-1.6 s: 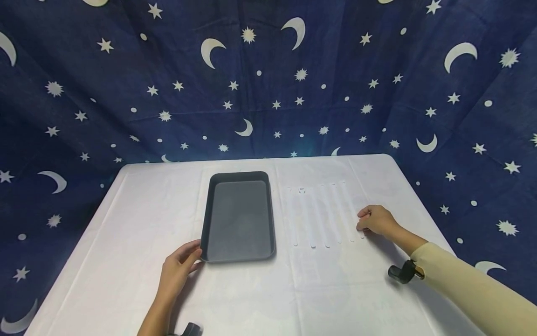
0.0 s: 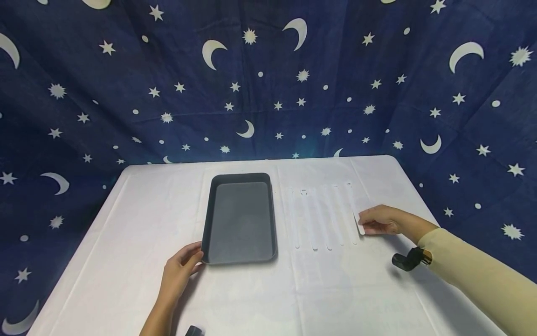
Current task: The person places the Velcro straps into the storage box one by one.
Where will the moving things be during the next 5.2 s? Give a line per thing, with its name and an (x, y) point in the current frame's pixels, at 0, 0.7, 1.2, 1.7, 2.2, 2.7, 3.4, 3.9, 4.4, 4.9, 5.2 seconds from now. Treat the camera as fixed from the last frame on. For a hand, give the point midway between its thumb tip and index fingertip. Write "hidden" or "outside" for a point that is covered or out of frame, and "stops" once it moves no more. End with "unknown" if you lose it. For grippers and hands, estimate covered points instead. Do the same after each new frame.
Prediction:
white Velcro strap: (355, 209) (358, 207) (359, 206) (359, 207) (362, 207) (358, 208) (341, 212) (326, 209) (314, 208) (302, 214) (295, 218)
right hand: (360, 223) (365, 221) (367, 219) (367, 219) (371, 219) (368, 222) (348, 228) (336, 226) (324, 224) (311, 228) (303, 231)

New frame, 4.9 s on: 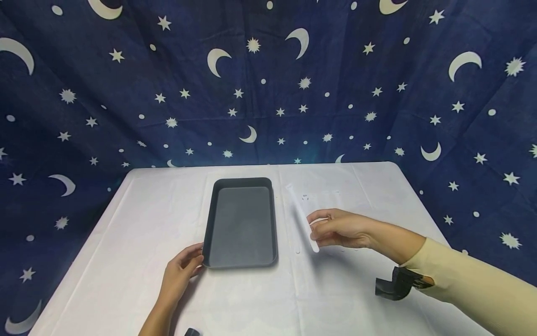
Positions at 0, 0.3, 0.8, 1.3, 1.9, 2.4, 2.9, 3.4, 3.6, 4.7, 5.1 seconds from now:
white Velcro strap: (303, 217) (295, 221) (281, 224) (271, 224) (256, 224) (244, 222) (231, 221) (222, 223) stops
right hand: (311, 232) (303, 234) (290, 239) (278, 239) (261, 237) (248, 236) (233, 234) (224, 236) (221, 237) (224, 239) (236, 229)

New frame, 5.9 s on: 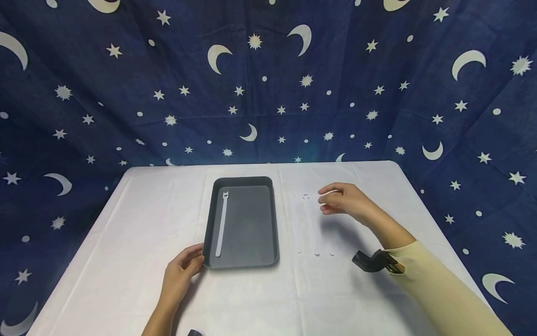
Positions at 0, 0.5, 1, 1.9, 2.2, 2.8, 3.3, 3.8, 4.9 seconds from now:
white Velcro strap: (348, 223) (348, 223) (348, 223) (348, 223) (348, 223) (350, 219) (349, 219) (348, 217) (350, 211)
right hand: (322, 198) (355, 214) (358, 230) (357, 234) (357, 234) (356, 232) (356, 231) (355, 231) (355, 224)

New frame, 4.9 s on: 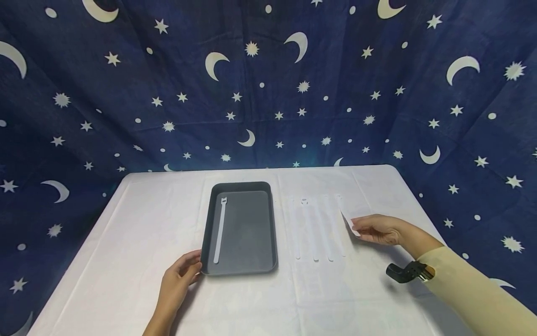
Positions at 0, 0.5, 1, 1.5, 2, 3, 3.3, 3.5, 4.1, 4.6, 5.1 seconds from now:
white Velcro strap: (347, 216) (350, 216) (348, 218) (347, 214) (346, 211) (329, 222) (324, 221) (320, 221) (310, 223) (290, 221) (275, 220)
right hand: (353, 229) (356, 226) (354, 227) (354, 225) (352, 224) (337, 234) (330, 234) (327, 234) (316, 236) (296, 236) (280, 237)

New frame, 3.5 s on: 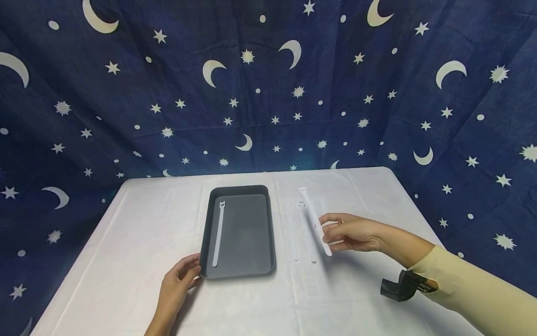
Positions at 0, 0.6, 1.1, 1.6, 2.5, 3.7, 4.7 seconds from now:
white Velcro strap: (315, 221) (306, 223) (286, 222) (272, 222) (245, 223) (232, 229) (228, 233)
right hand: (323, 235) (312, 237) (292, 237) (277, 238) (248, 237) (234, 240) (229, 248)

